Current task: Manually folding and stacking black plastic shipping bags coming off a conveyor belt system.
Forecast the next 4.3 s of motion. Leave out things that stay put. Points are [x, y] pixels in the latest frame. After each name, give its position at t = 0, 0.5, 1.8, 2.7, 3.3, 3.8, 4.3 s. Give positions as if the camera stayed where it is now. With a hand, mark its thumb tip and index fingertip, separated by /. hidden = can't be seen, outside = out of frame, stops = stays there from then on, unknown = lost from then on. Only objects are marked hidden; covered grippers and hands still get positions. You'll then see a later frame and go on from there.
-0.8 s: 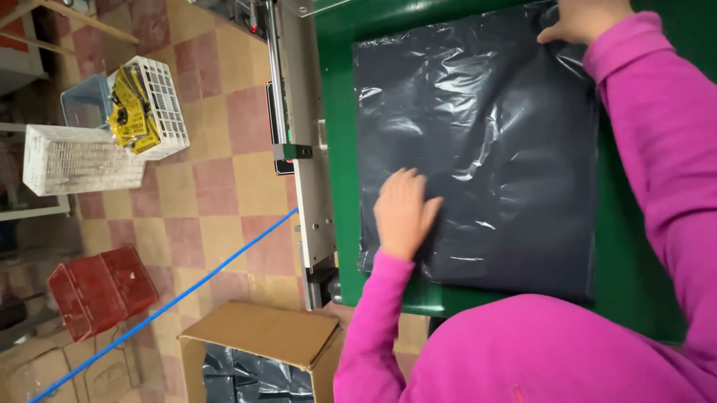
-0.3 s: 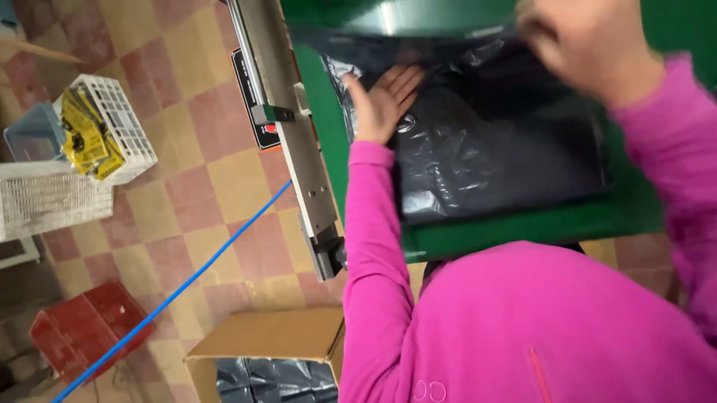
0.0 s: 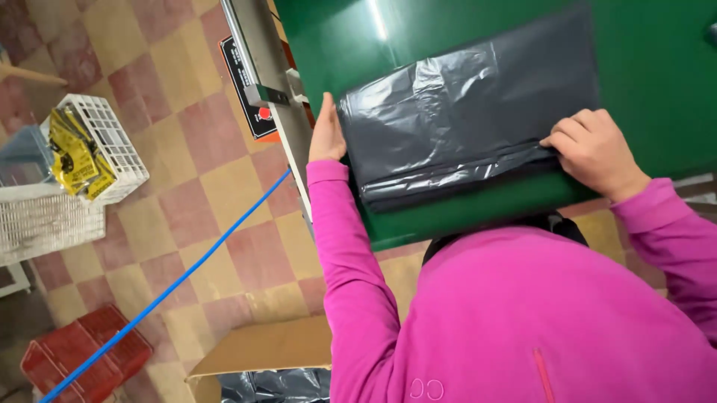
black plastic shipping bags: [465, 118] [474, 125] [556, 132] outside outside outside hidden
left hand: [324, 94]/[340, 87] [439, 147]/[410, 111] [546, 104]/[538, 95] outside unknown
right hand: [557, 145]/[551, 143] [479, 96]/[493, 57] [599, 169]/[605, 171] outside outside unknown

